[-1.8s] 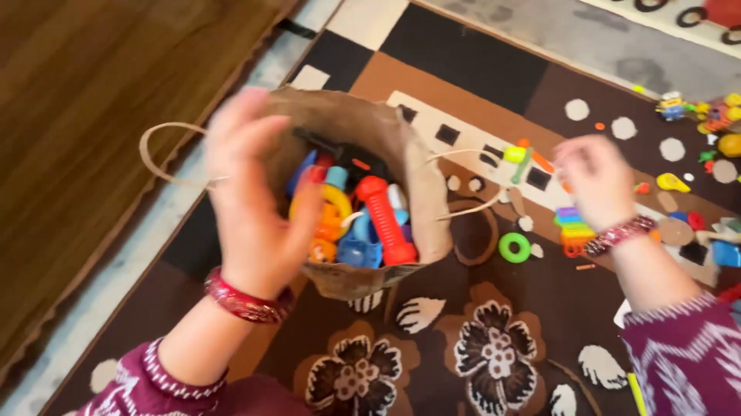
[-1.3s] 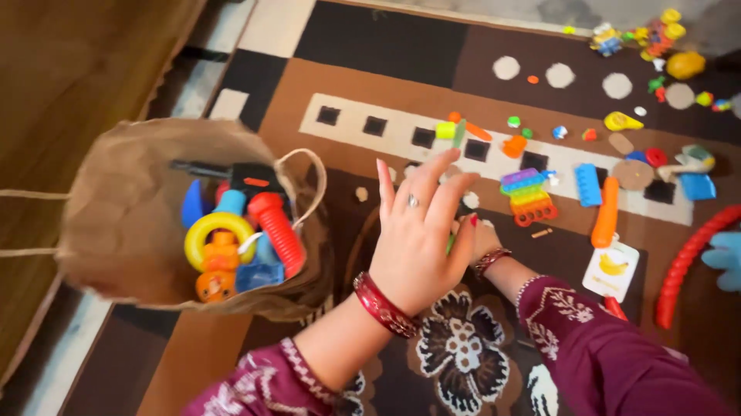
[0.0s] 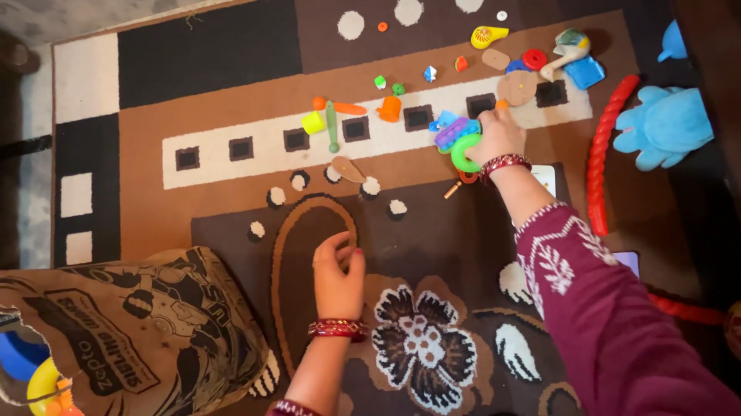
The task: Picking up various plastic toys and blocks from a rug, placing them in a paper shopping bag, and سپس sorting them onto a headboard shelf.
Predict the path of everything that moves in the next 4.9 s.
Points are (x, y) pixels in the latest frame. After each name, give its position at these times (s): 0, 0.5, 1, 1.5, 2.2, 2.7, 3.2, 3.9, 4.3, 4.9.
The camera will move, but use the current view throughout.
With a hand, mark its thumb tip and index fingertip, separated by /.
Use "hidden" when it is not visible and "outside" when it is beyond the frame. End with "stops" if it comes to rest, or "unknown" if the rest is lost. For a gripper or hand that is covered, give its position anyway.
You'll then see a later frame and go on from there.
brown paper shopping bag: (127, 341) (127, 341) (127, 341) (127, 341) (127, 341) (127, 341) (127, 341) (207, 291) (187, 291) (158, 282)
green plastic ring: (467, 153) (379, 237) (396, 237) (422, 241) (427, 242) (37, 383) hidden hidden hidden hidden
rainbow pop-it toy: (461, 144) (376, 224) (394, 228) (418, 232) (422, 233) (133, 299) hidden hidden hidden hidden
long blue building block: hidden (392, 180) (420, 189) (463, 194) (469, 193) hidden hidden hidden hidden hidden
orange toy carrot: (501, 107) (501, 107) (489, 132) (604, 154) (639, 122) (370, 172) hidden outside outside hidden
red twisted plastic tube: (600, 150) (600, 150) (600, 150) (600, 135) (622, 69) (424, 19) outside (149, 343) (219, 337) (112, 273)
blue plush octopus: (666, 125) (666, 125) (666, 125) (666, 125) (607, 122) (341, 100) outside (131, 317) (60, 356) (60, 356)
left hand: (359, 252)/(347, 236) (379, 228)/(369, 216) (394, 233)/(389, 226) (418, 235)/(413, 228) (424, 237)/(421, 225) (177, 294)/(172, 253) (18, 405)/outside (8, 397)/outside (19, 389)/outside (76, 367)/(39, 338)
right hand: (466, 150)/(478, 122) (382, 234)/(377, 203) (478, 165)/(478, 143) (577, 170)/(604, 166) (612, 133)/(636, 127) (363, 164)/(361, 126) outside (119, 402)/(103, 356) outside/(84, 404) (125, 358)/(102, 308)

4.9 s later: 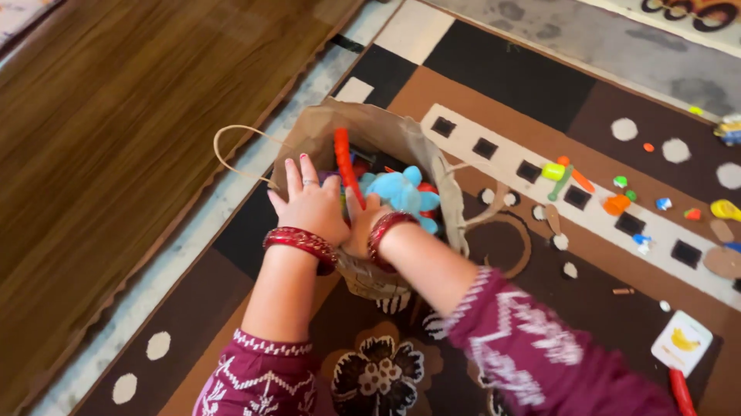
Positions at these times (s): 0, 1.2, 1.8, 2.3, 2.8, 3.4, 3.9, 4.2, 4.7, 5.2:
brown paper shopping bag: (370, 199) (625, 224) stops
red twisted plastic tube: hidden outside (628, 366) (595, 316) (602, 310) (629, 335) (588, 329) (572, 320) (559, 315) (554, 309)
yellow plastic stick: hidden (725, 413) (630, 350) (598, 317) (605, 312) (638, 329) (591, 321) (573, 312) (560, 307) (554, 302)
violet flash card: outside outside outside (728, 355) outside (662, 339) (613, 324) (595, 312) (580, 306) (574, 301)
white banana flash card: (682, 342) (682, 342) (682, 342) (682, 342) (709, 323) hidden hidden hidden hidden hidden
small yellow bead: outside outside outside hidden hidden outside (635, 370) (628, 321) (613, 322) (634, 286)
left hand: (345, 216)/(333, 181) (626, 394)/(634, 377) (609, 325)/(607, 330) (584, 307)/(575, 301) (594, 301)/(582, 295) (629, 333)/(622, 319) (585, 317)/(575, 307) (567, 305)/(557, 297) (555, 300)/(544, 292) (548, 297)/(538, 289)
right hand: (346, 232)/(352, 190) (670, 410)/(716, 397) (704, 394)/outside (699, 352)/(720, 357) (716, 338)/(720, 342) outside outside (623, 330)/(670, 316) (610, 333)/(610, 316) (633, 297)/(629, 286)

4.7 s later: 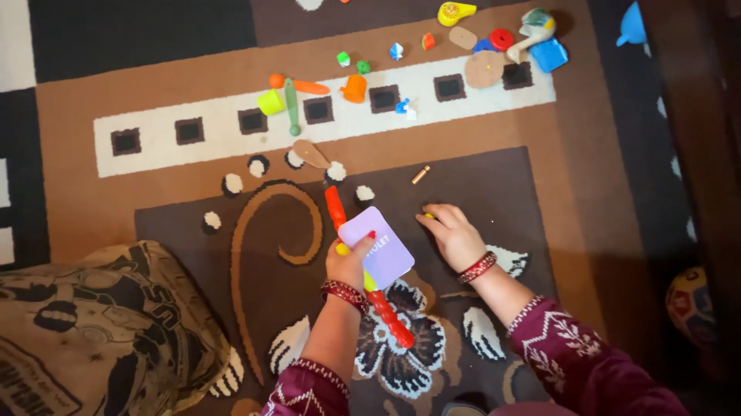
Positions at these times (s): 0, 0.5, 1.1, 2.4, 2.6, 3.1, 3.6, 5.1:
red twisted plastic tube: (365, 272) (355, 271) (354, 261) (152, 384) hidden outside outside outside
yellow plastic stick: (357, 267) (348, 270) (345, 263) (192, 392) hidden outside (30, 411) outside
violet flash card: (376, 247) (367, 248) (364, 239) (175, 372) hidden outside outside outside
small yellow bead: (428, 215) (424, 165) (447, 123) hidden hidden hidden hidden hidden
small blue and white figure: (405, 109) (405, 109) (405, 109) (180, 171) (80, 198) outside outside hidden
teardrop-shaped wooden puzzle piece: (309, 154) (309, 154) (309, 154) (289, 138) outside outside outside hidden
left hand: (371, 235)/(361, 229) (362, 238)/(353, 233) (357, 229)/(349, 225) (200, 318)/(178, 277) unknown
right hand: (432, 227)/(422, 212) (430, 177)/(419, 169) (446, 101)/(436, 104) (295, 139)/(298, 145) outside/(4, 184) outside outside outside

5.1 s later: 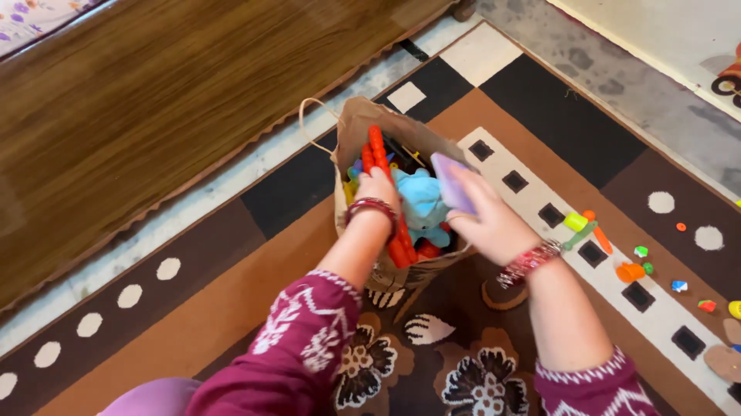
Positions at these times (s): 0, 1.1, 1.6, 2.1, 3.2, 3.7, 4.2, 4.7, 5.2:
brown paper shopping bag: (399, 196) (399, 196) (481, 168) (487, 193) (488, 202) stops
red twisted plastic tube: (376, 191) (465, 191) (465, 191) (465, 191) (465, 191) hidden hidden hidden hidden
red twisted plastic tube: (389, 194) (472, 155) (472, 155) (472, 155) (472, 155) hidden hidden hidden hidden
violet flash card: (455, 185) (427, 165) hidden hidden hidden hidden hidden hidden hidden
left hand: (398, 189)/(368, 162) (337, 181)/(297, 161) (400, 129)/(400, 122) (459, 166)/(443, 117) (734, 291)/outside (673, 311)/(671, 279) (593, 312)/(591, 283) (595, 299)/(585, 289) (587, 288)/(575, 230)
right hand: (454, 207)/(451, 164) (515, 191)/(500, 193) (668, 71)/(645, 57) (666, 200)/(668, 183) outside outside outside outside outside

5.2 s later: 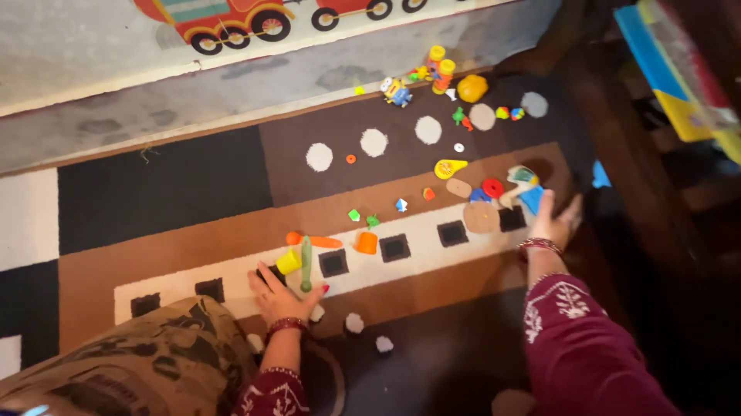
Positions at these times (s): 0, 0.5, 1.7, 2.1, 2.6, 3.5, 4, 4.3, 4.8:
lime green toy cup: (288, 262) (349, 190) (353, 183) stops
pale green toy utensil: (306, 263) (360, 206) (367, 204) stops
orange toy cup: (366, 243) (372, 226) (382, 221) stops
yellow toy whistle: (449, 169) (449, 169) (449, 169) (449, 169) (449, 169) (449, 169) (416, 191) hidden hidden
red plastic disc: (492, 187) (377, 190) (383, 181) stops
light blue toy scoop: (531, 200) (411, 197) (412, 162) stops
cream and teal bird-shaped piece: (519, 184) (397, 198) (412, 196) stops
minion figure: (396, 92) (396, 92) (396, 92) (396, 92) (383, 117) (380, 151) (372, 162) (375, 172) (375, 172)
orange toy with yellow wheels: (439, 69) (439, 69) (439, 69) (429, 86) (402, 150) (429, 180) stops
round yellow toy fruit: (471, 88) (471, 88) (432, 112) (373, 164) stops
left hand: (324, 285)/(258, 262) (394, 230)/(330, 198) (402, 238)/(341, 193) stops
right hand: (539, 192)/(576, 189) (399, 196)/(411, 174) (442, 135)/(447, 128) (432, 99)/(458, 90) (402, 170)/(402, 155) (381, 131)/(379, 124) (370, 161)/(369, 149) (391, 153)/(390, 145) (412, 179)/(409, 177)

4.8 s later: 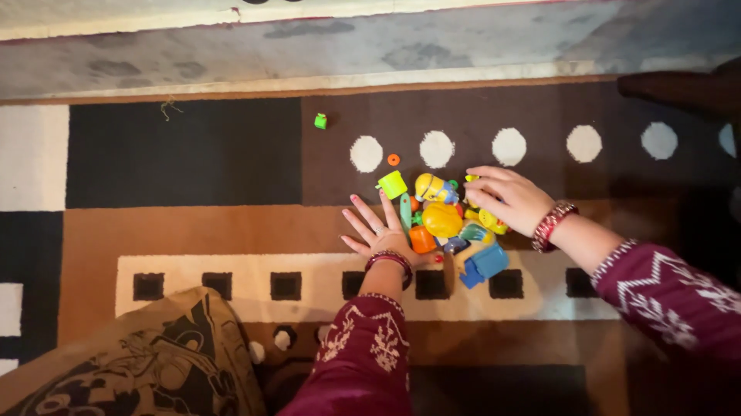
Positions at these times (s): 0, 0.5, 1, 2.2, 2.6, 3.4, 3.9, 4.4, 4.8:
orange toy cup: (421, 239) (421, 239) (423, 238) hidden hidden outside outside hidden hidden
light blue toy scoop: (489, 260) (489, 260) (489, 260) hidden hidden hidden (396, 246) (373, 181) (373, 181)
cream and teal bird-shaped piece: (475, 237) (475, 237) (488, 255) hidden hidden outside outside hidden hidden
dark blue flat square piece: (471, 275) (471, 275) (471, 275) (471, 275) (471, 275) (471, 275) (433, 225) (396, 177) (396, 177)
orange toy with yellow wheels: (486, 214) (486, 214) (496, 206) hidden outside outside outside hidden hidden
round yellow toy fruit: (442, 220) (442, 220) (463, 214) outside outside outside outside hidden hidden
left hand: (443, 261)/(378, 189) (450, 261)/(378, 187) (483, 213)/(452, 188) outside outside outside (335, 278)/(296, 242) (344, 191)/(275, 162) (364, 197)/(283, 161)
right hand: (474, 192)/(470, 183) (545, 173)/(541, 156) (504, 203)/(509, 181) unknown

